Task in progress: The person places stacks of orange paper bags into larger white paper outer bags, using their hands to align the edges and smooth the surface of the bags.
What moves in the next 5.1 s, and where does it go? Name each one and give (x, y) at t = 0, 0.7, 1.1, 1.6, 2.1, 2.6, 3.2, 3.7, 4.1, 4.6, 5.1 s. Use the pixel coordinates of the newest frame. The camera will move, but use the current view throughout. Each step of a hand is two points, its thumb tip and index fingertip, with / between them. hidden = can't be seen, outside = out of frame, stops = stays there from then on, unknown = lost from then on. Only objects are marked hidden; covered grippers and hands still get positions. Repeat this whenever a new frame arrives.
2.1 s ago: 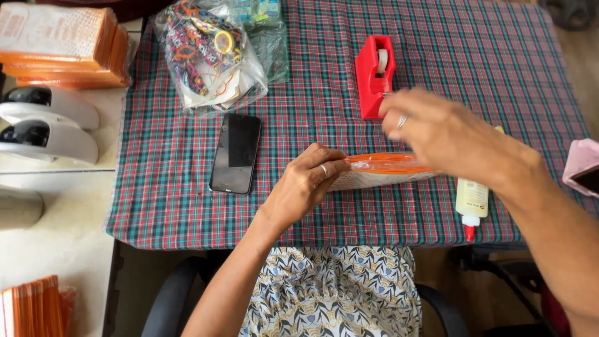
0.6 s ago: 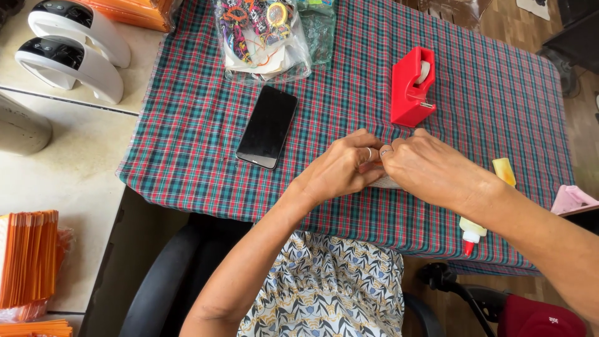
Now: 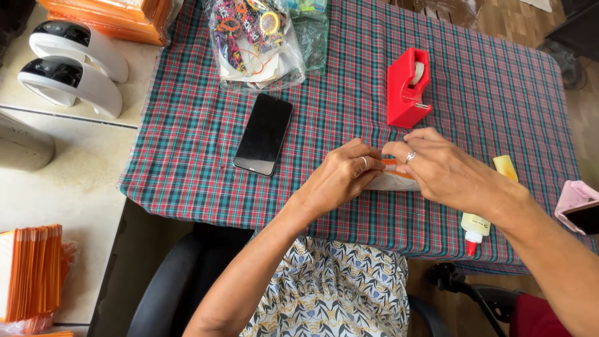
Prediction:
plastic-wrapped pack of orange and white paper bags: (393, 176) (414, 183) (414, 182) (406, 188) (390, 208) (387, 206) (386, 203) (370, 210) (440, 197) (442, 180) (442, 182)
left hand: (383, 171)/(384, 166) (381, 181)/(379, 187) (380, 179)/(385, 178) (379, 166)/(379, 142) (378, 198)/(379, 164) (374, 194)/(377, 162) (381, 194)/(379, 155) (350, 213)/(356, 172) (407, 211)/(423, 173) (433, 174)/(432, 150) (430, 159)/(433, 157)
right hand: (405, 159)/(388, 156) (389, 162)/(384, 166) (378, 171)/(371, 170) (435, 197)/(431, 179) (379, 229)/(402, 185) (371, 228)/(399, 184) (374, 234)/(415, 179) (396, 235)/(416, 204) (452, 205)/(483, 169) (449, 193)/(470, 159) (456, 174)/(476, 151)

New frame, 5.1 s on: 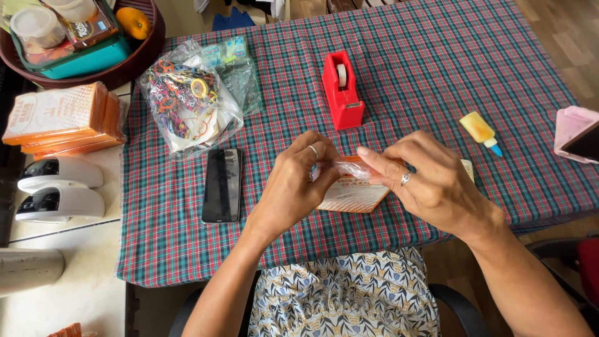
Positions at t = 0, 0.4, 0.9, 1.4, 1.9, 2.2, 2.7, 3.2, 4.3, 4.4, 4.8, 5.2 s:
plastic-wrapped pack of orange and white paper bags: (354, 184) (353, 186) (363, 171) (351, 188) (346, 191) (356, 192) (356, 189) (352, 186) (348, 185) (343, 185) (331, 193) (322, 199)
left hand: (338, 166)/(337, 164) (350, 198)/(342, 141) (330, 200)/(326, 174) (330, 209)/(318, 174) (312, 199)/(305, 183) (311, 206)/(306, 183) (314, 202)/(305, 193) (310, 199)/(304, 189) (311, 201)/(300, 183) (302, 199)/(298, 182) (296, 192)/(280, 172) (295, 190)/(278, 171)
right hand: (371, 170)/(361, 150) (365, 186)/(359, 149) (397, 150)/(394, 129) (365, 208)/(370, 170) (355, 191)/(356, 179) (381, 146)/(376, 139) (358, 101)/(359, 102) (359, 107)/(359, 109) (381, 125)/(377, 122) (387, 112)/(386, 117) (320, 167)/(319, 175) (295, 177)/(299, 176)

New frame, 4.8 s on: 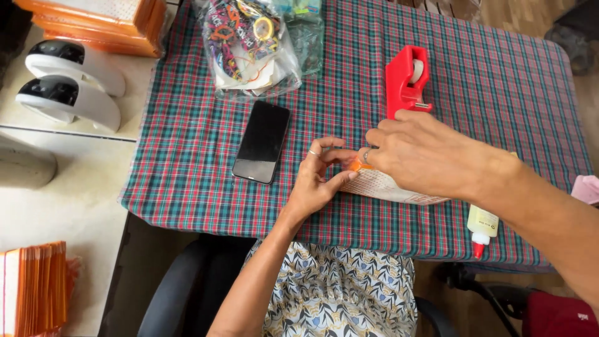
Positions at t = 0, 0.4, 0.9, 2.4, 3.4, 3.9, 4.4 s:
plastic-wrapped pack of orange and white paper bags: (393, 185) (380, 188) (388, 189) (414, 182) (424, 193) (428, 195) (420, 193)
left hand: (356, 173)/(343, 147) (355, 171)/(342, 146) (360, 178)/(345, 148) (375, 176)/(378, 156) (413, 186)/(418, 180) (418, 188)/(422, 184) (416, 187)/(420, 190)
right hand: (390, 155)/(384, 163) (358, 157)/(358, 158) (368, 163)/(379, 173) (416, 165)/(399, 156) (430, 197)/(435, 187) (439, 194)/(440, 191) (425, 90)/(420, 99)

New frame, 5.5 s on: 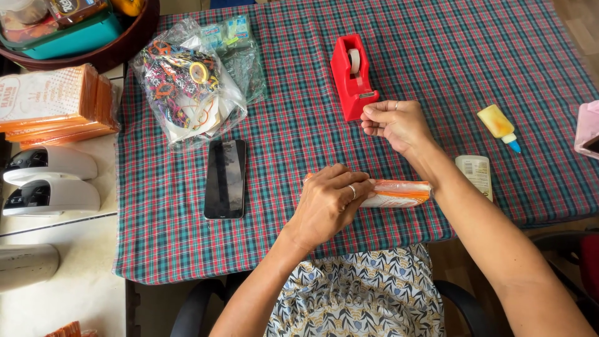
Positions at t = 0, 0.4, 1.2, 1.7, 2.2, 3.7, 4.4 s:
plastic-wrapped pack of orange and white paper bags: (374, 193) (374, 191) (368, 191) (368, 201) (370, 210) (377, 201) (377, 199)
left hand: (372, 188)/(375, 187) (373, 186)/(375, 185) (369, 163)/(365, 172) (373, 186)/(372, 188) (371, 219)/(378, 213) (364, 195)/(366, 192) (364, 191)/(368, 189)
right hand: (365, 110)/(364, 111) (399, 111)/(400, 109) (393, 164)/(402, 174) (397, 180)/(406, 181) (394, 195)/(395, 195) (366, 89)/(368, 88) (371, 108)/(370, 107)

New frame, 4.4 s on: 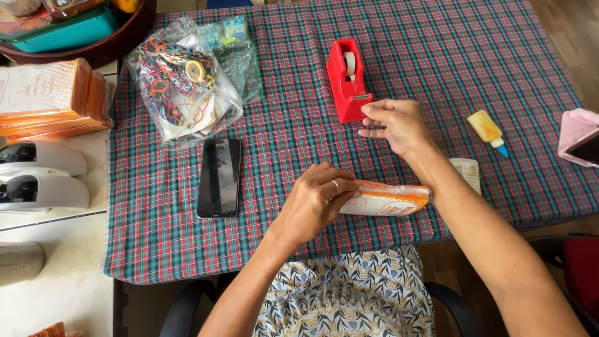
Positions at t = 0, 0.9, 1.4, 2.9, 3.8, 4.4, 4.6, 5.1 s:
plastic-wrapped pack of orange and white paper bags: (369, 198) (367, 199) (353, 201) (376, 213) (347, 197) stops
left hand: (356, 189)/(359, 188) (356, 188)/(358, 183) (350, 176)/(348, 179) (353, 207)/(363, 168) (392, 210)/(397, 192) (393, 199)/(397, 202) (392, 199)/(395, 199) (392, 195)/(395, 194)
right hand: (364, 110)/(362, 109) (401, 151)/(394, 164) (368, 176)/(370, 178) (371, 196)/(367, 191) (394, 234)/(398, 164) (354, 92)/(360, 93) (364, 82)/(365, 85) (367, 113)/(366, 113)

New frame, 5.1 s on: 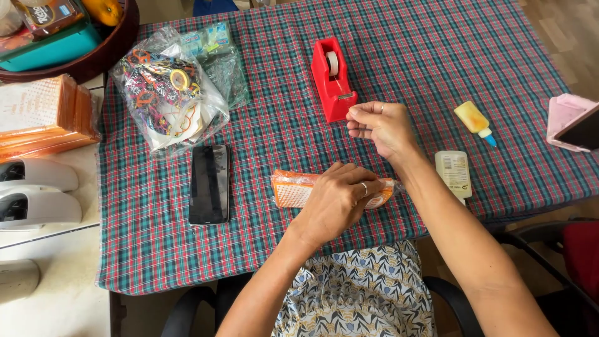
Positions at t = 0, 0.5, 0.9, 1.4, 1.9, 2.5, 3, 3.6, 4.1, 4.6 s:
plastic-wrapped pack of orange and white paper bags: (329, 191) (330, 189) (330, 185) (325, 188) (331, 200) (337, 208) (336, 198) (391, 179) (384, 182) (378, 188)
left hand: (376, 190)/(379, 189) (378, 190)/(380, 188) (366, 183)/(379, 142) (362, 178)/(375, 138) (391, 207)/(376, 170) (388, 235)/(385, 185) (387, 222)/(389, 199) (392, 175)/(386, 141) (366, 183)/(357, 155) (358, 178)/(354, 168)
right hand: (351, 110)/(350, 110) (386, 110)/(387, 106) (415, 176)/(407, 180) (393, 175)/(394, 179) (418, 186)/(402, 197) (388, 213)/(385, 214) (379, 211)/(379, 208) (414, 179)/(430, 130) (393, 182)/(397, 131) (396, 175)/(406, 177)

